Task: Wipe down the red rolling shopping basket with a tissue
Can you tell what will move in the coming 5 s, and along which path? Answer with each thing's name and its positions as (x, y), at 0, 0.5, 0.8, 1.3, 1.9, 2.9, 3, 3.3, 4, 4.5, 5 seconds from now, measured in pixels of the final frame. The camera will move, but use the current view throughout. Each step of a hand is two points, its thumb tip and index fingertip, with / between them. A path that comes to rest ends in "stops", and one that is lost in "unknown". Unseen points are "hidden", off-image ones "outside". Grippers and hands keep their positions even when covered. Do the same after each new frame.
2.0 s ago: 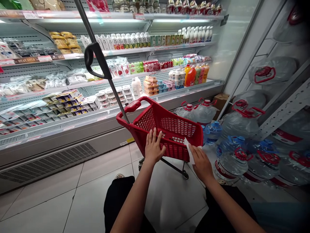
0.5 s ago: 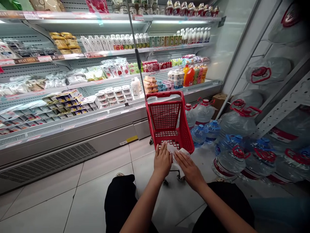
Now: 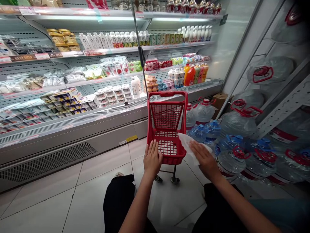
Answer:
red rolling shopping basket: (167, 129) (163, 129) (162, 127) (159, 127) (157, 130) (158, 131) (158, 131) (158, 130) (156, 130) (158, 130) (161, 126)
white tissue: (190, 144) (174, 136) (160, 154) (160, 142) (167, 135) (194, 122) (189, 117) (169, 133) (175, 125) (177, 122) (158, 149)
left hand: (161, 152)/(160, 141) (157, 152)/(157, 142) (147, 148)/(146, 139) (145, 147)/(140, 140) (147, 150)/(141, 140) (155, 151)/(154, 141) (156, 151)/(155, 140) (157, 151)/(154, 140) (162, 150)/(155, 138) (145, 153)/(143, 142) (155, 154)/(151, 142)
right hand: (201, 158)/(188, 147) (184, 145)/(172, 137) (166, 161)/(153, 156) (168, 147)/(157, 141) (174, 142)/(164, 133) (199, 130)/(190, 118) (194, 128)/(187, 116) (177, 139)/(167, 131) (176, 134)/(172, 125) (181, 131)/(175, 122) (164, 156)/(154, 148)

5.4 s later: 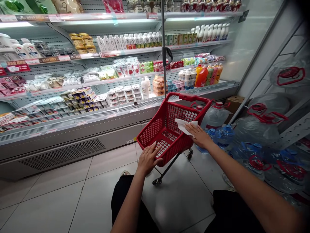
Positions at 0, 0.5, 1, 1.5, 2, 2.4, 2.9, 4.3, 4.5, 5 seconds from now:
red rolling shopping basket: (172, 129) (170, 127) (171, 127) (177, 127) (178, 127) (174, 129) (174, 131) (179, 133) stops
white tissue: (186, 126) (172, 156) (180, 149) (174, 151) (199, 143) (204, 143) (191, 161) (197, 157) (198, 159) (186, 162)
left hand: (162, 158)/(161, 145) (169, 157)/(167, 143) (164, 150)/(163, 143) (169, 154)/(171, 144) (171, 152)/(169, 151) (184, 161)/(184, 155) (172, 146)/(176, 138) (189, 154)/(186, 150) (187, 152)/(189, 152) (190, 154)/(195, 162)
right hand: (190, 135)/(185, 126) (174, 162)/(165, 152) (189, 160)/(182, 147) (178, 165)/(172, 151) (202, 153)/(204, 142) (202, 157)/(202, 145) (195, 167)/(191, 154) (209, 164)/(202, 159) (203, 169)/(203, 156) (209, 172)/(202, 156)

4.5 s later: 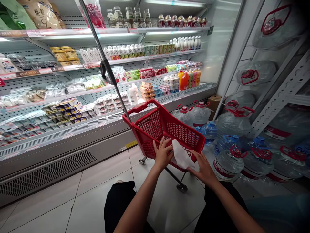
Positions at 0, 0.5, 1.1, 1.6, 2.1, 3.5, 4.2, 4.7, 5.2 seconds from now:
red rolling shopping basket: (165, 135) (165, 135) (165, 135) (165, 134) (166, 135) (177, 135) (178, 136) (171, 136) (170, 134)
white tissue: (184, 156) (172, 160) (190, 161) (194, 157) (183, 148) (161, 135) (171, 140) (200, 151) (177, 148)
left hand: (174, 151)/(175, 151) (174, 153)/(179, 159) (173, 151)/(182, 149) (166, 147)/(166, 142) (174, 149)/(176, 139) (158, 141)/(158, 128) (165, 144)/(164, 132) (161, 144)/(161, 134) (165, 147)/(166, 135)
right hand: (188, 165)/(188, 153) (192, 166)/(186, 152) (198, 155)/(195, 152) (196, 169)/(192, 153) (181, 157)/(180, 142) (154, 144)/(150, 132) (166, 147)/(164, 135) (199, 156)/(196, 142) (178, 151)/(174, 139)

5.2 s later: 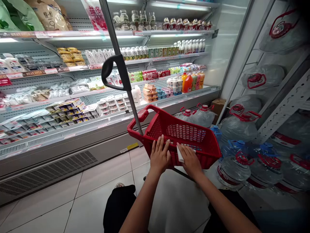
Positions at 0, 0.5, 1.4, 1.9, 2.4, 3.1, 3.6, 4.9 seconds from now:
red rolling shopping basket: (174, 138) (171, 135) (161, 141) (159, 143) (159, 145) (167, 140) (170, 143) (172, 141)
white tissue: (181, 153) (188, 153) (191, 161) (180, 167) (162, 174) (166, 155) (206, 135) (209, 135)
left hand: (168, 151)/(169, 139) (179, 155)/(179, 143) (161, 156)/(157, 146) (164, 166)/(161, 152) (147, 163)/(144, 150) (168, 164)/(161, 149) (156, 157)/(151, 146) (174, 159)/(172, 147)
right hand: (182, 157)/(178, 143) (189, 156)/(186, 143) (197, 169)/(184, 157) (187, 175)/(172, 169) (172, 179)/(155, 172) (174, 167)/(161, 158) (208, 147)/(201, 132) (206, 149)/(208, 133)

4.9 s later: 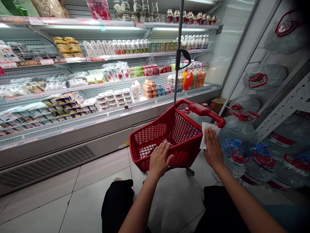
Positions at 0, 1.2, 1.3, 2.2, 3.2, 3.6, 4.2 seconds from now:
red rolling shopping basket: (171, 138) (173, 136) (173, 135) (172, 134) (160, 132) (161, 136) (164, 132)
white tissue: (208, 133) (185, 141) (175, 146) (160, 153) (162, 153) (178, 139) (171, 156)
left hand: (172, 156)/(171, 144) (172, 158)/(170, 143) (168, 157)/(168, 142) (155, 158)/(151, 141) (163, 164)/(157, 146) (152, 162)/(152, 147) (165, 167)/(165, 147)
right hand: (205, 146)/(207, 131) (179, 150)/(185, 138) (171, 158)/(173, 145) (164, 163)/(154, 153) (160, 163)/(154, 153) (178, 145)/(173, 137) (168, 167)/(164, 153)

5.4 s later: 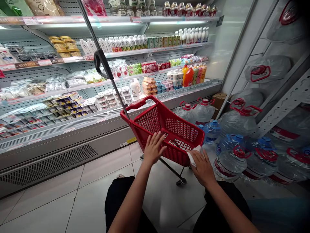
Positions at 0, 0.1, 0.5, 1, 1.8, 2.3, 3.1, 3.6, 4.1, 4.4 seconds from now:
red rolling shopping basket: (164, 131) (163, 132) (165, 134) (168, 134) (174, 136) (174, 136) (169, 133) (166, 131) (165, 131) (162, 130)
white tissue: (194, 155) (196, 154) (174, 145) (197, 145) (185, 145) (177, 144) (188, 147) (191, 147) (177, 147) (188, 154)
left hand: (165, 146)/(165, 135) (157, 141)/(156, 131) (161, 148)/(162, 135) (154, 145)/(155, 135) (156, 147)/(156, 132) (156, 146)/(157, 132) (166, 147)/(164, 136) (158, 144)/(160, 131) (169, 149)/(171, 137) (164, 143)/(161, 133)
right hand: (192, 162)/(188, 149) (194, 159)/(190, 148) (169, 152)/(169, 138) (192, 149)/(191, 138) (148, 146)/(149, 132) (178, 152)/(172, 138) (186, 152)/(183, 139) (193, 152)/(188, 138) (178, 151)/(173, 138) (190, 162)/(184, 148)

